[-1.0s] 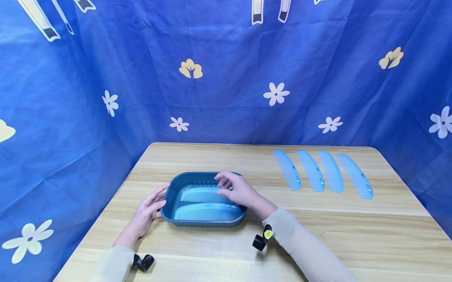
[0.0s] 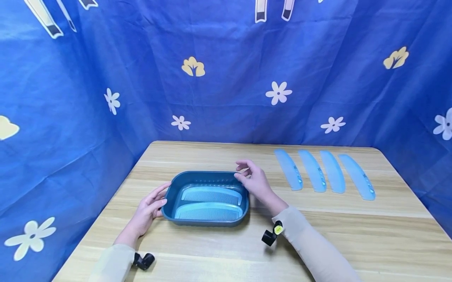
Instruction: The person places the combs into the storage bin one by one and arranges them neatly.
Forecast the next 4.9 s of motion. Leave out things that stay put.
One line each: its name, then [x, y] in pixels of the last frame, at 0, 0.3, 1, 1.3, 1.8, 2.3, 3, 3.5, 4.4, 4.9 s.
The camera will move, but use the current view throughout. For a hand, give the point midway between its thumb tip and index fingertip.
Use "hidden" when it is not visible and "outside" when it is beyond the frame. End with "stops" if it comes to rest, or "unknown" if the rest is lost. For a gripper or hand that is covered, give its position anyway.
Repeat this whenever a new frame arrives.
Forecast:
right hand: [223, 169] [231, 166] [244, 163] [251, 162] [267, 160] [278, 157] [279, 163] [278, 167] [276, 165] [275, 162]

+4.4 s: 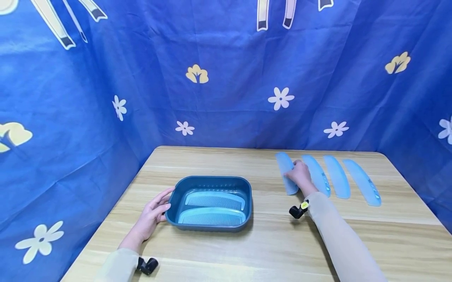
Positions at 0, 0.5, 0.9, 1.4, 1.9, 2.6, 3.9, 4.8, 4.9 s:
light blue plastic comb: [287, 173] [287, 173] [282, 170] [272, 169] [263, 169] [242, 173] [216, 195] [217, 199] [217, 199]
right hand: [279, 169] [278, 166] [275, 164] [265, 164] [256, 164] [235, 168] [204, 189] [208, 188] [209, 186]

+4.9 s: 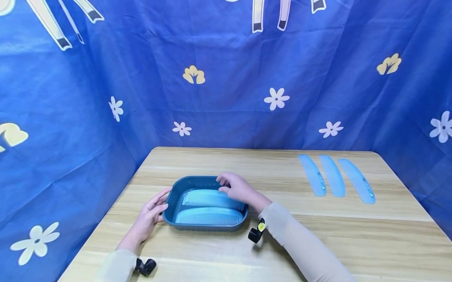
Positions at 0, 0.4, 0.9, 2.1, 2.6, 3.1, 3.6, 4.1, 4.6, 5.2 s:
right hand: [206, 186] [212, 178] [228, 170] [267, 168] [281, 166] [298, 164] [303, 170] [300, 174] [298, 172] [299, 170]

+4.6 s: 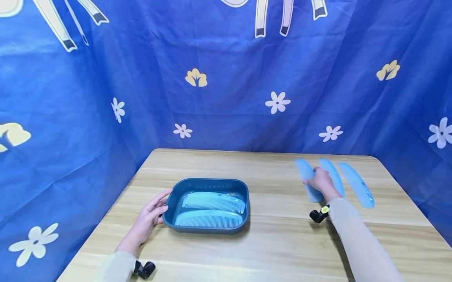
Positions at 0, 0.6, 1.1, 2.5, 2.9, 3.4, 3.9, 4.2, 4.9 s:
light blue plastic comb: [309, 180] [308, 180] [304, 175] [286, 171] [279, 171] [270, 173] [259, 175] [251, 177] [229, 180]
right hand: [299, 176] [299, 173] [297, 169] [279, 166] [271, 166] [262, 168] [251, 169] [242, 171] [220, 175]

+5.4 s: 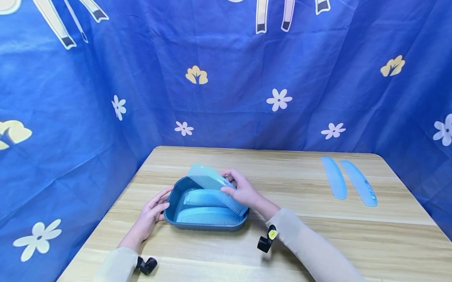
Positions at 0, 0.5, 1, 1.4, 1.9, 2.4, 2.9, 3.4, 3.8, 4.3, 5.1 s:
light blue plastic comb: [218, 187] [212, 201] [210, 209] [210, 212] [210, 216] stops
right hand: [208, 183] [201, 196] [201, 203] [201, 205] [201, 201] [207, 193] [217, 184] [228, 179] [236, 178] [251, 177] [272, 174]

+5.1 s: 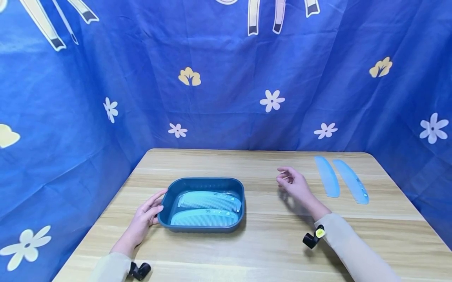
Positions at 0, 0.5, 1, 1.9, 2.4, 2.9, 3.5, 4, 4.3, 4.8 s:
right hand: [266, 175] [278, 174] [293, 169] [318, 167] stops

